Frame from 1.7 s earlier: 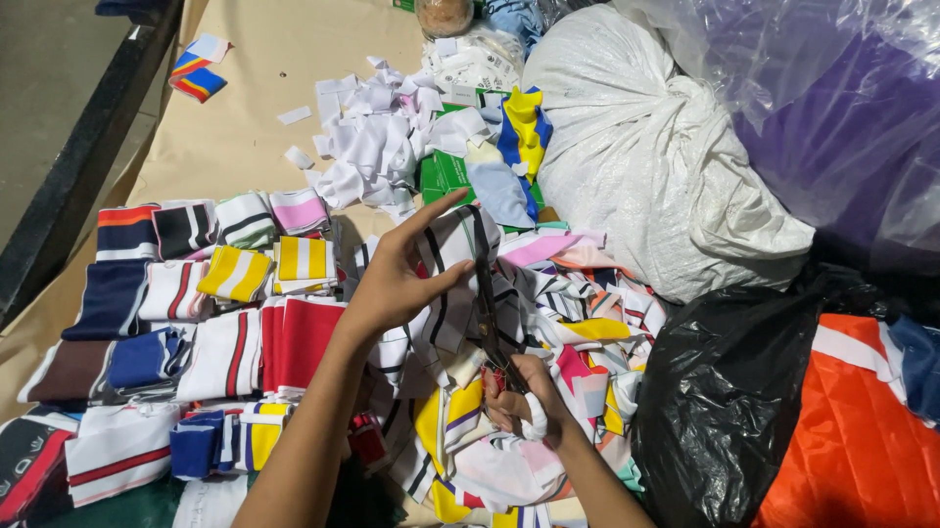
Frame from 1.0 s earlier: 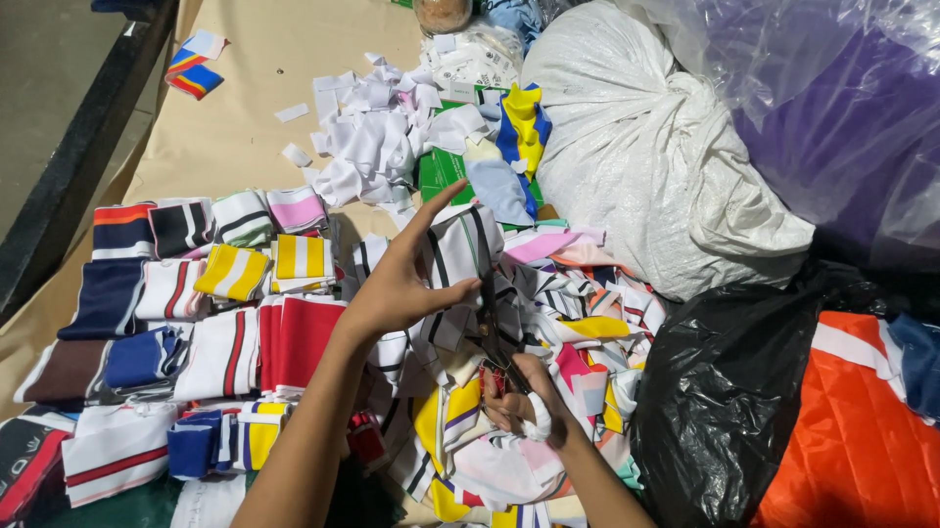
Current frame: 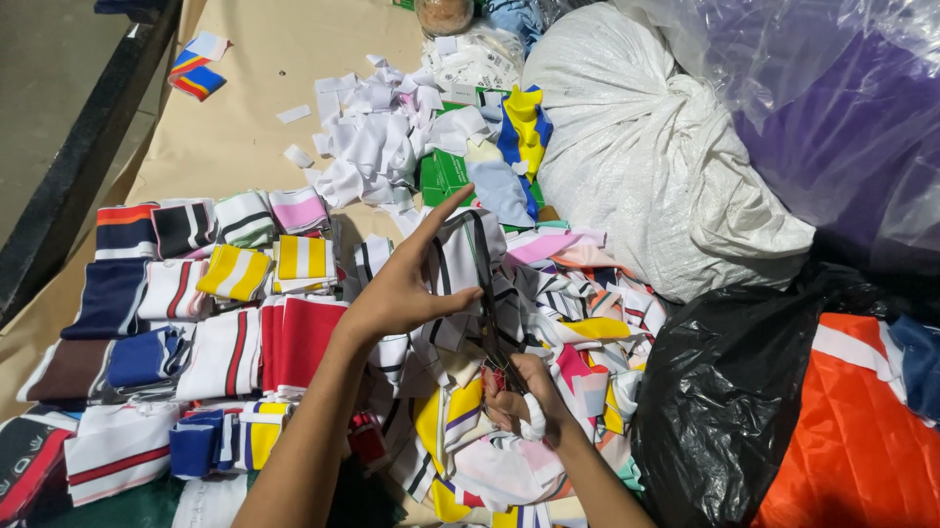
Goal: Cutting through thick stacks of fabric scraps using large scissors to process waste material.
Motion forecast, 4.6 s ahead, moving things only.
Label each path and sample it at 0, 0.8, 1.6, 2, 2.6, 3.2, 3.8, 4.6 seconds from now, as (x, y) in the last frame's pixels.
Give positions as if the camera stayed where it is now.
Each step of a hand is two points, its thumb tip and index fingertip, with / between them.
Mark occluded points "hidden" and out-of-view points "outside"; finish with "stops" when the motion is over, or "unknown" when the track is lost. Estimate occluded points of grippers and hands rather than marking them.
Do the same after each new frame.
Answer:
left hand: (476, 292)/(471, 188) (473, 268)/(468, 195) (478, 286)/(475, 203) (476, 290)/(476, 202) (476, 294)/(471, 198) (477, 290)/(470, 194) (474, 268)/(474, 199) (474, 282)/(473, 202)

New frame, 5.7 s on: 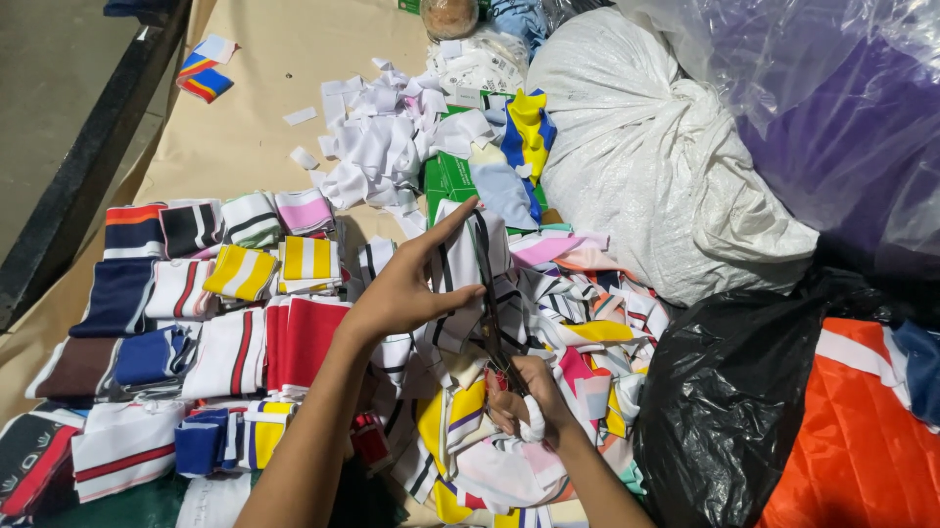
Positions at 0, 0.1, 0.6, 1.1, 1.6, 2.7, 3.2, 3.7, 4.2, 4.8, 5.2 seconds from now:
left hand: (482, 292)/(474, 200) (482, 289)/(477, 198) (473, 269)/(477, 208) (479, 283)/(477, 198) (482, 286)/(481, 205) (481, 292)/(480, 200) (483, 295)/(480, 199) (475, 261)/(463, 186) (484, 282)/(480, 201) stops

